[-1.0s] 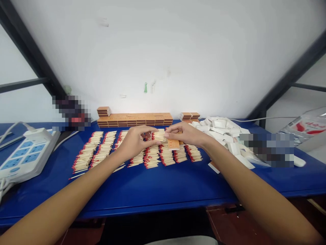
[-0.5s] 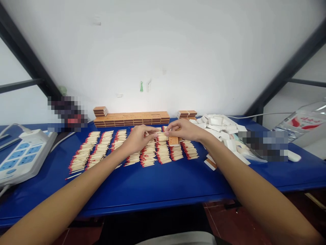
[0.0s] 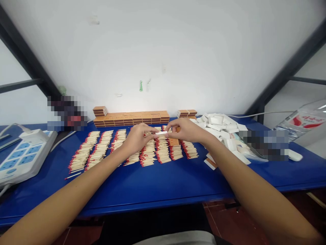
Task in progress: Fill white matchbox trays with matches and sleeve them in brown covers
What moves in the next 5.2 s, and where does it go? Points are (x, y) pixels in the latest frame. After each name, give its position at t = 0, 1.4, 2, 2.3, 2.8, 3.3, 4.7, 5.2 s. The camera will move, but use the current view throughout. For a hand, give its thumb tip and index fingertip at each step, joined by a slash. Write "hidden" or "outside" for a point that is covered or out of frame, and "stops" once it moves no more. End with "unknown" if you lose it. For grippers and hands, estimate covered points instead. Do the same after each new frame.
white matchbox tray: (161, 134) (196, 111) hidden hidden hidden hidden hidden hidden
brown matchbox covers: (174, 142) (207, 117) (183, 124) (159, 136) (163, 136) (160, 135) (114, 110) (110, 112)
left hand: (158, 136)/(160, 132) (154, 129)/(155, 128) (159, 137)/(159, 132) (162, 142)/(159, 134) (161, 144)/(161, 137) (162, 142)/(160, 132) (95, 106)/(89, 109) (101, 111)/(92, 108)
right hand: (165, 136)/(167, 134) (200, 110)/(204, 114) (177, 116)/(182, 123) (157, 124)/(159, 130) (173, 113)/(165, 119) (164, 121)/(159, 122) (118, 115)/(117, 108) (115, 115)/(115, 107)

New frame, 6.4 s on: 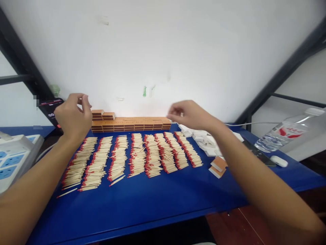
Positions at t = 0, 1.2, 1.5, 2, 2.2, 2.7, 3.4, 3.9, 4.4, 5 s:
brown matchbox cover: hidden (231, 167) (225, 168) (199, 152) (168, 144) (160, 142) (158, 142) (160, 141) (181, 125) (176, 119)
white matchbox tray: hidden (220, 167) (212, 168) (185, 152) (179, 148) (164, 139) (148, 144) (148, 144) (148, 142) (149, 147)
left hand: (88, 99)/(87, 98) (157, 151)/(158, 153) (157, 151)/(158, 154) (162, 157)/(162, 147) (161, 155)/(160, 140) (153, 150)/(153, 140) (155, 147)/(153, 137) (156, 148)/(154, 138) (155, 147)/(149, 136) (157, 152)/(151, 141)
right hand: (165, 117)/(169, 121) (228, 174)/(219, 163) (219, 176)/(212, 164) (191, 161)/(187, 151) (166, 151)/(161, 145) (162, 150)/(164, 136) (161, 145)/(163, 142) (163, 143)/(163, 144) (175, 125)/(179, 130) (175, 115)/(179, 120)

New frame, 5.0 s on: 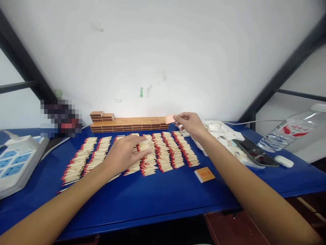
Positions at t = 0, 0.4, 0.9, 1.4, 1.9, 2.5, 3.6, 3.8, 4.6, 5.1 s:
brown matchbox cover: (171, 119) (130, 116) (119, 118) stops
white matchbox tray: (144, 146) (149, 157) (143, 152) (135, 143) (137, 144) (134, 143) (133, 141) (133, 143) (134, 142) (143, 133)
bunch of red-tipped matches: (144, 146) (148, 156) (140, 151) (134, 142) (136, 143) (133, 149) stops
left hand: (151, 151)/(146, 141) (155, 163)/(155, 152) (148, 157)/(145, 149) (140, 148)/(139, 139) (142, 151)/(139, 139) (131, 145)/(129, 146) (132, 143)/(129, 141) (130, 144)/(126, 139) (127, 134)/(124, 137) (130, 137)/(126, 137)
right hand: (170, 115)/(175, 120) (135, 117)/(136, 121) (123, 121)/(125, 119) (127, 120)/(132, 125) (138, 142)/(141, 146) (136, 145)/(139, 146) (139, 142)/(139, 142) (139, 143)/(141, 144) (140, 145)/(141, 145) (150, 131)/(150, 133)

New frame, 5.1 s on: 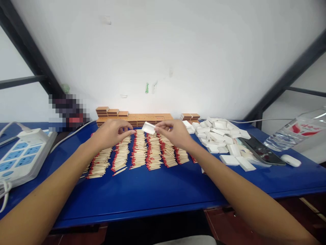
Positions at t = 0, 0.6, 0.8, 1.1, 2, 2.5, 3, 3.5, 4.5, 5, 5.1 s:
brown matchbox cover: (209, 171) (209, 171) (210, 169) (181, 148) (149, 136) (158, 131) (137, 112) (135, 113) (131, 113) stops
white matchbox tray: (202, 170) (202, 170) (203, 168) (174, 148) (141, 138) (144, 136) (141, 138) (139, 138) (136, 134) (134, 134) (130, 137)
bunch of red-tipped matches: hidden hidden hidden hidden hidden (144, 135) (141, 138) (139, 138) (137, 134) (135, 134) (130, 136)
left hand: (136, 132)/(132, 132) (137, 136)/(134, 136) (141, 137)/(138, 138) (155, 154)/(154, 136) (148, 142)/(148, 135) (148, 142)/(143, 133) (143, 143)/(139, 134) (142, 143)/(138, 133) (139, 139)/(134, 131) (139, 140)/(135, 132) (136, 138)/(132, 128)
right hand: (156, 127)/(156, 128) (217, 158)/(213, 150) (214, 176)/(213, 170) (183, 155)/(181, 146) (154, 141)/(158, 138) (158, 129)/(164, 135) (138, 114)/(141, 118) (133, 115)/(139, 117) (133, 116)/(139, 121) (136, 132)/(141, 137) (131, 133)/(138, 139)

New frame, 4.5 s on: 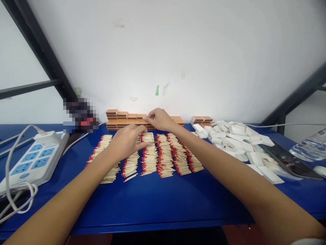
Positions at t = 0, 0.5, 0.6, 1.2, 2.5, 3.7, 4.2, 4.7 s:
white matchbox tray: (147, 138) (145, 138) (141, 140) (132, 146) (207, 94) hidden hidden hidden
bunch of red-tipped matches: (147, 137) (145, 138) (141, 140) (132, 150) (132, 150) hidden hidden hidden
left hand: (150, 143)/(144, 135) (151, 144)/(145, 135) (148, 143)/(142, 131) (135, 120)/(131, 124) (135, 121)/(130, 126) (143, 128)/(137, 133) stops
right hand: (143, 118)/(148, 124) (147, 136)/(151, 141) (143, 137)/(149, 143) (133, 149)/(137, 149) (214, 103)/(214, 102) (199, 126)/(208, 127) (194, 124)/(208, 121) (193, 126)/(211, 115)

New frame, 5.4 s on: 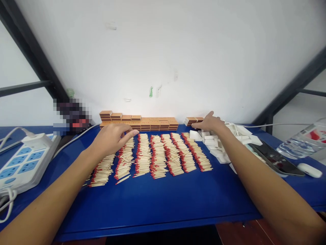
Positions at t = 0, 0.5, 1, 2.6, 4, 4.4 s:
pair of brown matchboxes: (196, 119) (179, 121) (147, 149) (142, 141) (162, 194) (167, 200)
pair of brown matchboxes: (195, 122) (195, 122) (195, 122) (195, 122) (200, 115) (228, 175)
left hand: (137, 131)/(131, 137) (146, 127)/(147, 130) (151, 131)/(159, 143) (142, 124)/(152, 137) (180, 178)/(175, 207) (186, 193)/(170, 213)
right hand: (190, 126)/(210, 112) (172, 131)/(185, 98) (150, 162)/(152, 116) unknown

